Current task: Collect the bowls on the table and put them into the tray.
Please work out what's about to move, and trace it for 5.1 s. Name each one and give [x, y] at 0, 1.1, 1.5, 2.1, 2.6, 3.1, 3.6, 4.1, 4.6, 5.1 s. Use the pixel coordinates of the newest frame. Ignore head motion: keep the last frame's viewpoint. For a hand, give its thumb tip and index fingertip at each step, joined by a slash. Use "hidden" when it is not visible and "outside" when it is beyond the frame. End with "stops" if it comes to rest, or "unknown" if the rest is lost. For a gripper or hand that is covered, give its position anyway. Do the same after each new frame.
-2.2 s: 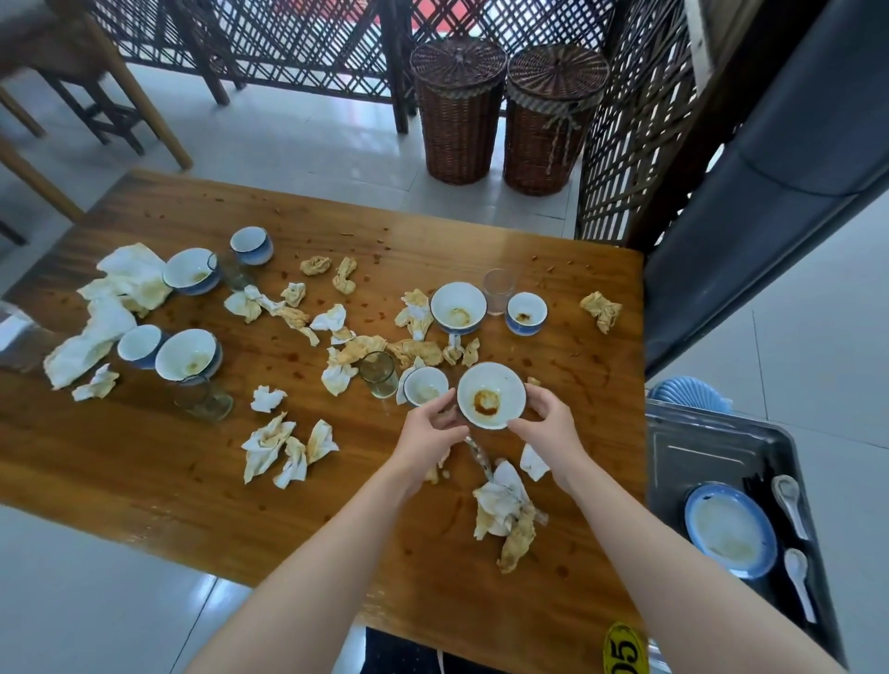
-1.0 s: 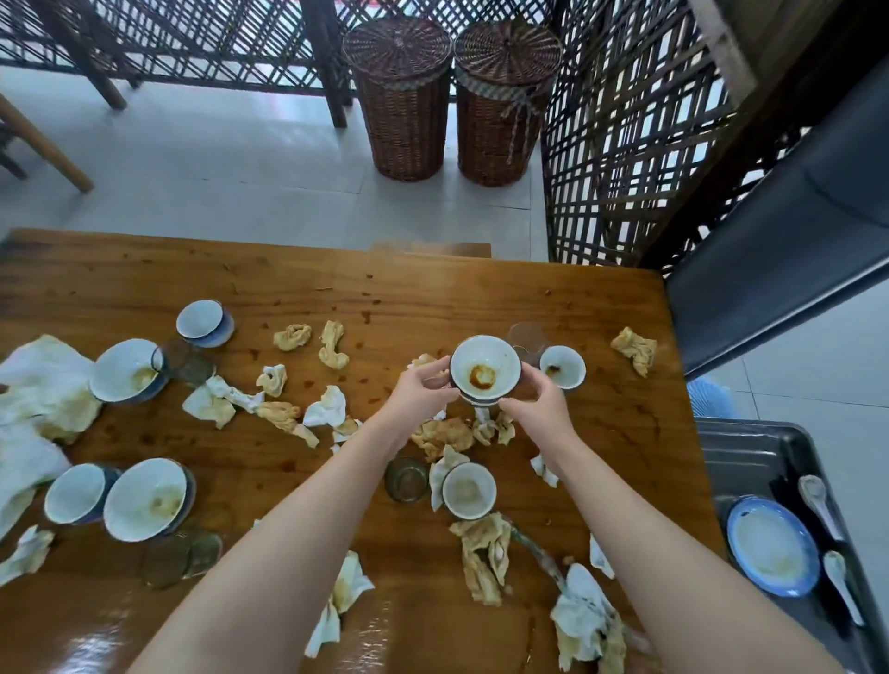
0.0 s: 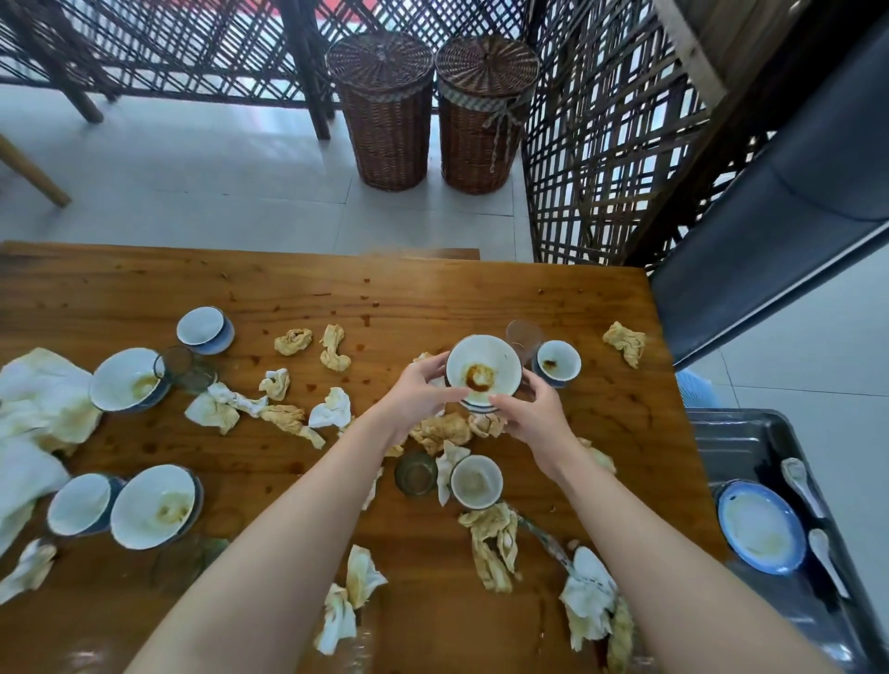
blue and white bowl with dark sauce ring: [483, 370] [826, 579] [836, 514] [815, 464] [779, 441] [727, 446] [699, 454] stops
blue and white bowl with pale residue: [481, 406] outside outside outside [850, 476] [775, 463] hidden hidden hidden hidden
left hand: [473, 390]/[459, 354] [860, 650]/[815, 559] [871, 566]/[836, 494] [841, 497]/[835, 453] [809, 456]/[771, 428] [721, 432]/[730, 432] [697, 435]/[697, 438] [708, 429]/[686, 428] [753, 437]/[728, 408] [723, 447]/[706, 413]
right hand: [485, 392]/[509, 367] [887, 660]/[887, 607] [888, 571]/outside [872, 499]/[859, 472] [844, 462]/[829, 442] [770, 447]/[756, 442] [732, 446]/[717, 446] [746, 445]/[730, 449] [808, 432]/[800, 407] [808, 440]/[801, 404]

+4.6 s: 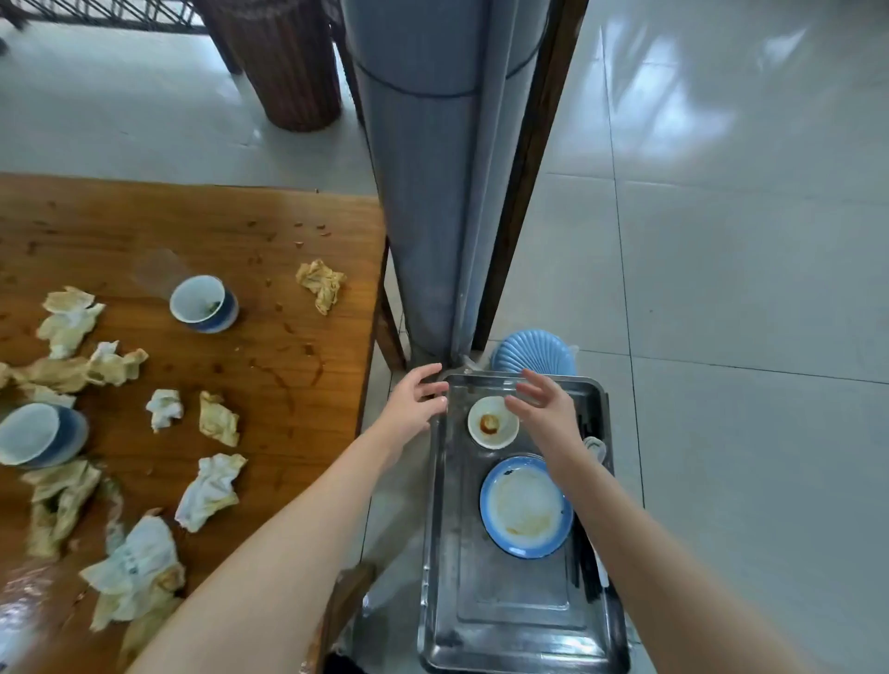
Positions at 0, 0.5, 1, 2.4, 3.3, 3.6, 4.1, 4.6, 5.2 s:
left hand: [446, 402]/[440, 367] [276, 405]/[284, 363] [42, 469]/[62, 406] outside outside outside outside outside outside
right hand: [506, 398]/[519, 370] [375, 401]/[400, 357] [205, 423]/[240, 370] outside outside outside outside outside outside

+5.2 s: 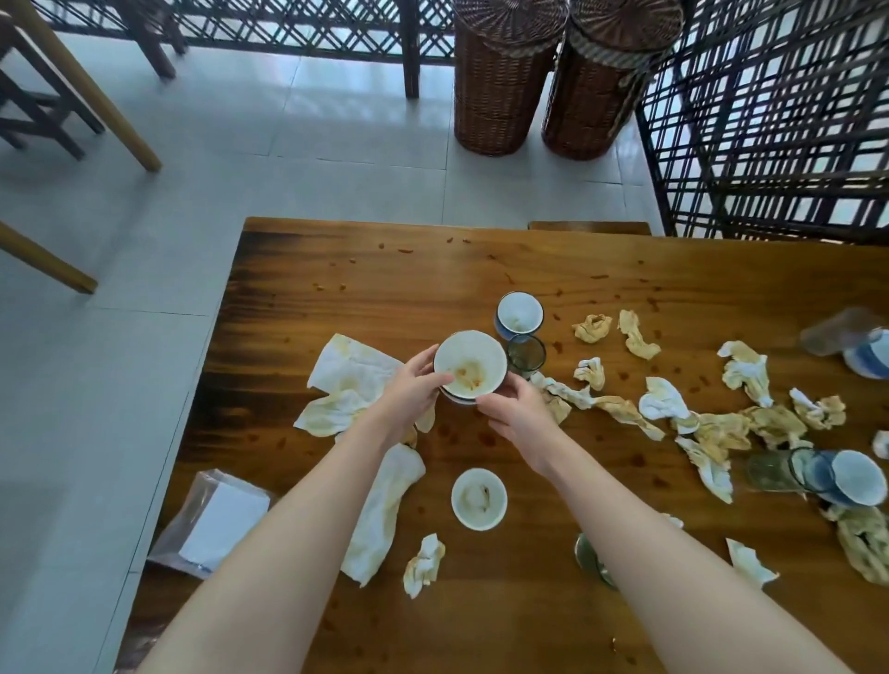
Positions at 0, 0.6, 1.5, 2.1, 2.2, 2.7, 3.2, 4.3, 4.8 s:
blue and white bowl with yellow smears: [469, 364] [498, 375] outside outside outside outside outside outside outside
blue and white bowl with yellow spot: [465, 399] [492, 416] outside outside outside outside outside hidden hidden
left hand: [453, 379]/[440, 349] [478, 385]/[472, 354] outside outside outside outside outside outside outside
right hand: [474, 395]/[491, 371] [509, 397]/[521, 379] outside outside outside outside outside outside outside

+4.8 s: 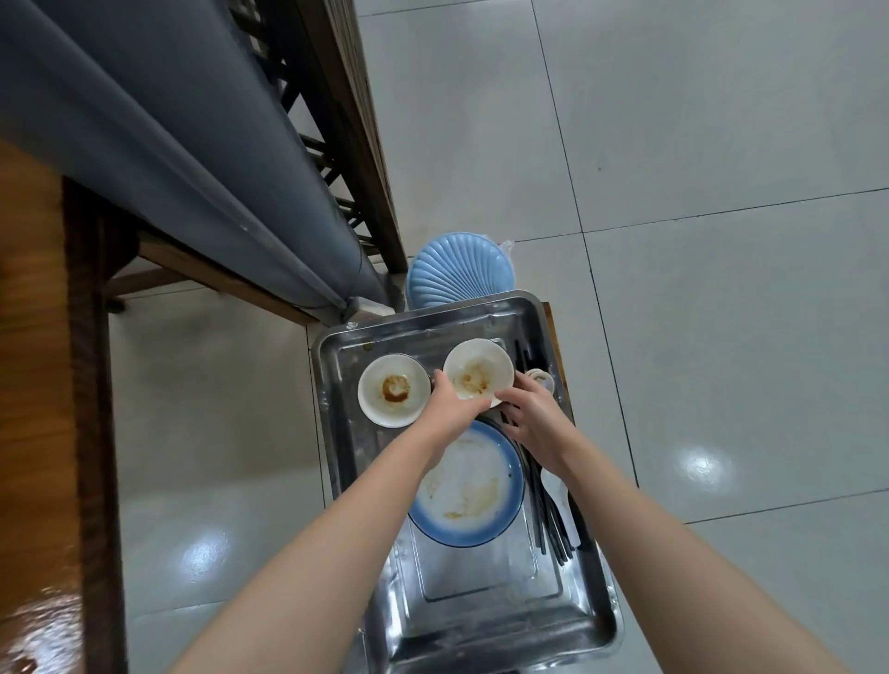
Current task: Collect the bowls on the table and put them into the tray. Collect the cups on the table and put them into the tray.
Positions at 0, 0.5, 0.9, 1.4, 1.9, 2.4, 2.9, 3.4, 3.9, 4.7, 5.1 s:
left hand: [492, 398]/[451, 374] [455, 429]/[443, 387] [323, 512]/[313, 439] outside outside unknown
right hand: [491, 396]/[484, 370] [513, 413]/[513, 379] [486, 513]/[496, 442] outside unknown

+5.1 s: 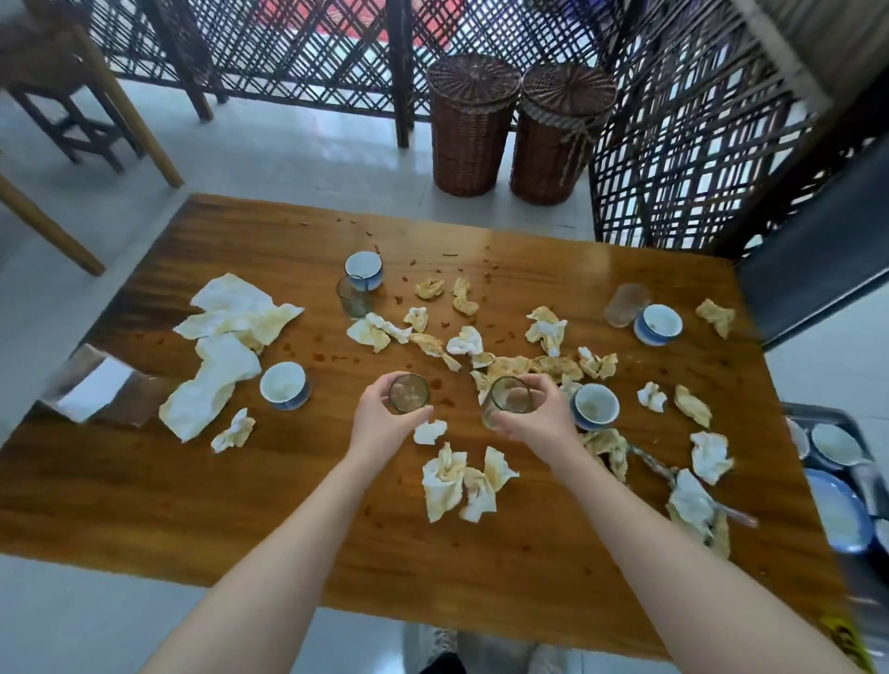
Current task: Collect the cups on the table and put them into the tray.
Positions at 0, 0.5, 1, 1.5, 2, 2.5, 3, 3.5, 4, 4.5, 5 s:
dark tinted glass cup: [507, 399] [706, 442] outside outside outside outside outside [875, 583] [871, 586] [860, 581] [860, 581]
dark tinted glass cup: [408, 393] [601, 416] [845, 532] outside outside outside outside stops
left hand: [436, 409]/[411, 375] [640, 446]/[615, 402] outside/[874, 511] outside outside outside outside/[884, 565] outside/[881, 568] outside/[859, 563] outside outside
right hand: [490, 420]/[513, 382] [694, 458]/[731, 426] outside outside outside outside outside outside outside outside outside

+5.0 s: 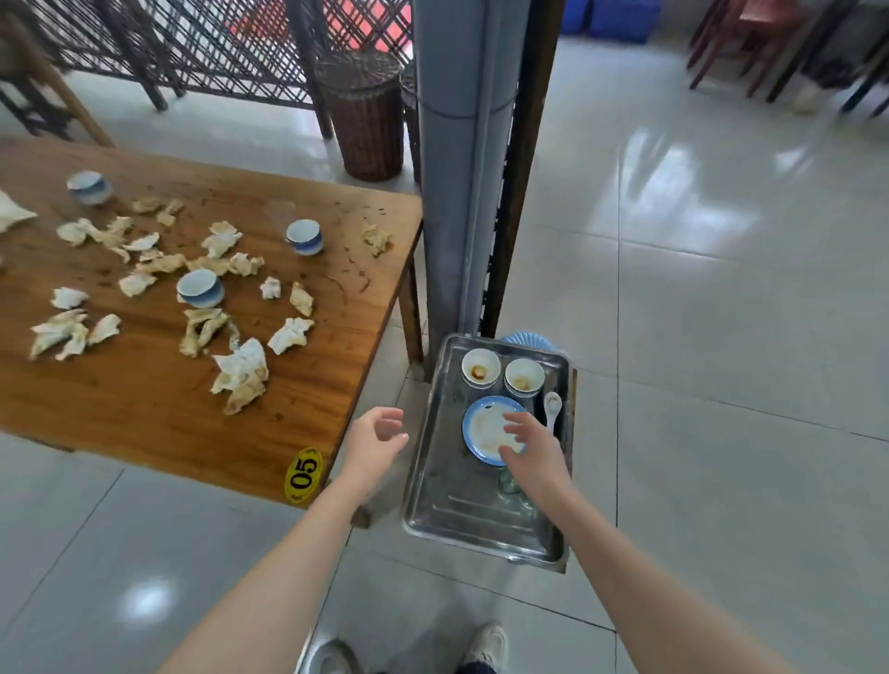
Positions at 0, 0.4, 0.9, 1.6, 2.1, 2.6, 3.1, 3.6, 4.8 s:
clear glass cup: [281, 219] [281, 219] [281, 219] [281, 219] [281, 219] [281, 219] [277, 209] [160, 193] [101, 211]
left hand: [405, 434]/[403, 414] [261, 423]/[257, 402] [11, 439]/[5, 416] [3, 364]/[7, 344] [67, 251]/[73, 239] [135, 217]/[138, 205] [127, 213]/[131, 205] [76, 207]/[80, 197] [69, 206]/[59, 190]
right hand: [502, 446]/[502, 415] [367, 412]/[366, 380] [171, 400]/[172, 363] [162, 318]/[168, 284] [222, 242]/[232, 216] [272, 227]/[280, 202] [260, 216]/[278, 192] [136, 197]/[158, 169] [75, 212]/[101, 189]

